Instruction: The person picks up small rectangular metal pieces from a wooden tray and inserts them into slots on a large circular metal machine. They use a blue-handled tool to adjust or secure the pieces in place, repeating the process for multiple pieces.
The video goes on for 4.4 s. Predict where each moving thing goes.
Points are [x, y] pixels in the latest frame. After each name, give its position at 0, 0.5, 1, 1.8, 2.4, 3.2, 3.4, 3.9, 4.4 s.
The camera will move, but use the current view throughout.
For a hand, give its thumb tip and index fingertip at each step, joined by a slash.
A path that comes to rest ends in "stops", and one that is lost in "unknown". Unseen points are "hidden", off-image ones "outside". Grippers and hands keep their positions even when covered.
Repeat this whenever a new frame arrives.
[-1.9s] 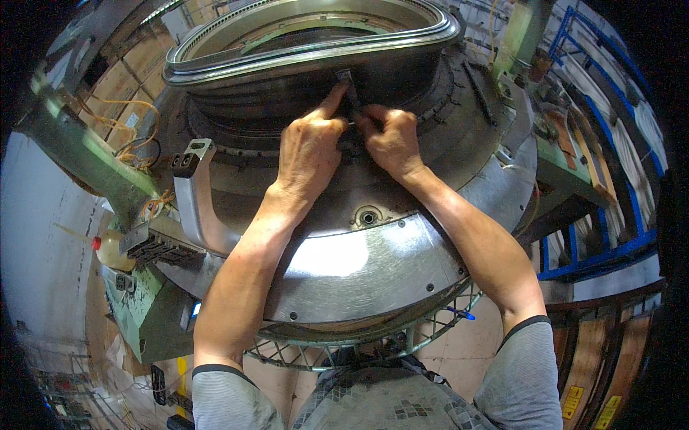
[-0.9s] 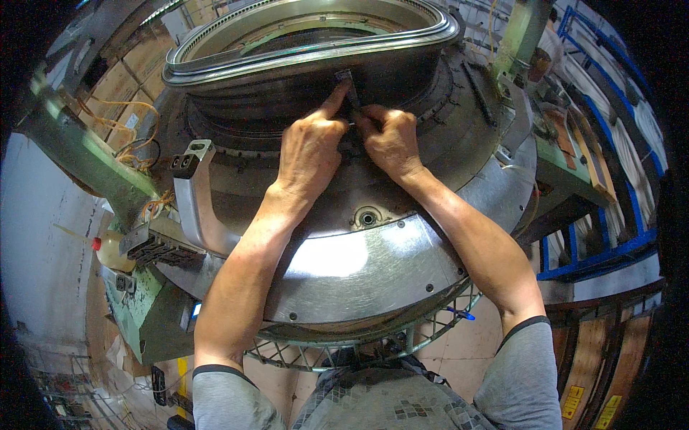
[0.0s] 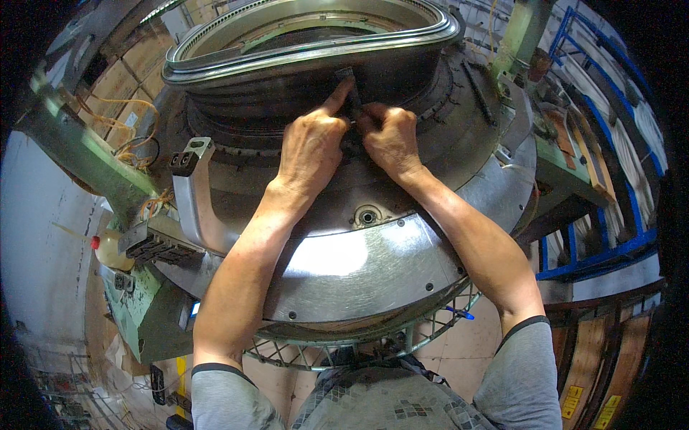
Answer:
small bunch of thin flat metal pieces: hidden hidden hidden hidden hidden hidden [305, 112] [304, 105] [308, 95]
left hand: [326, 135]/[337, 130] [330, 133]/[340, 129] [322, 125]/[333, 119] [311, 127]/[324, 117] [305, 100]/[302, 106] [307, 121]/[319, 111] [304, 117]/[310, 103] [302, 112]/[302, 96] [327, 111]/[324, 103]
right hand: [360, 116]/[360, 113] [360, 114]/[361, 111] [357, 118]/[361, 116] [356, 143]/[355, 139] [337, 109]/[349, 112] [343, 85]/[370, 84] [341, 88]/[338, 94] [352, 78]/[342, 75] [359, 107]/[351, 103]

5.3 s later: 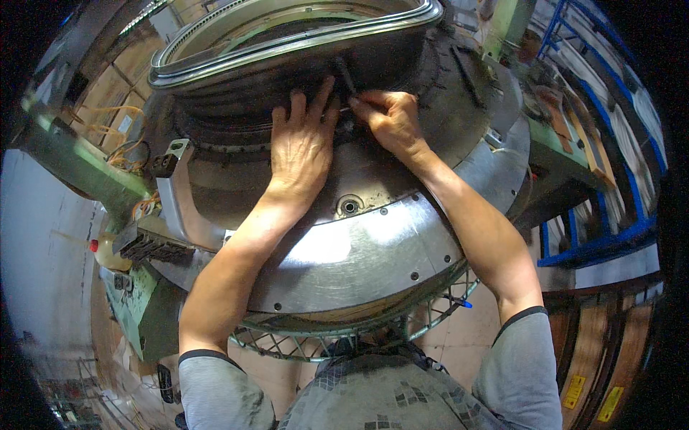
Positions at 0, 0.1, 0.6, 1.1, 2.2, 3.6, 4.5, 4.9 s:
left hand: [322, 129]/[333, 105] [325, 129]/[333, 105] [323, 133]/[330, 120] [324, 126]/[339, 108] [326, 133]/[335, 115] stops

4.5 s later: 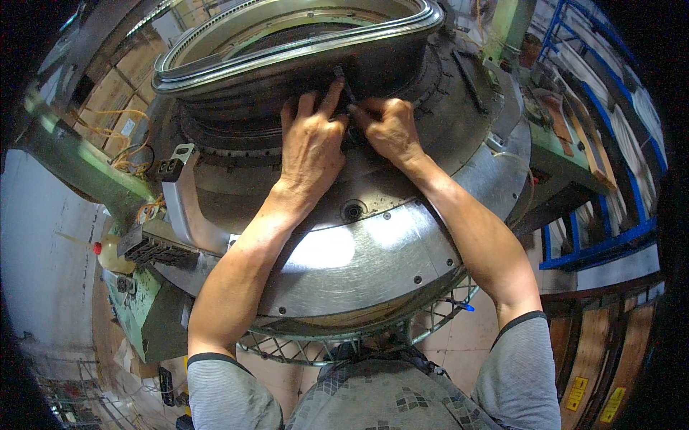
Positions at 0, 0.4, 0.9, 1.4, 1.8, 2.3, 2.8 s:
small bunch of thin flat metal pieces: [344, 84] [344, 83] [341, 88] [346, 105] [342, 77] hidden hidden
left hand: [330, 139]/[338, 124] [331, 139]/[339, 123] [325, 132]/[333, 105] [333, 138]/[333, 139] [321, 122]/[324, 95] [325, 117]/[318, 123] [314, 134]/[315, 136]
right hand: [353, 109]/[358, 114] [355, 108]/[359, 113] [352, 121]/[351, 117] [378, 146]/[372, 141] [345, 97]/[356, 102] [346, 69]/[359, 64] [334, 83]/[321, 77]

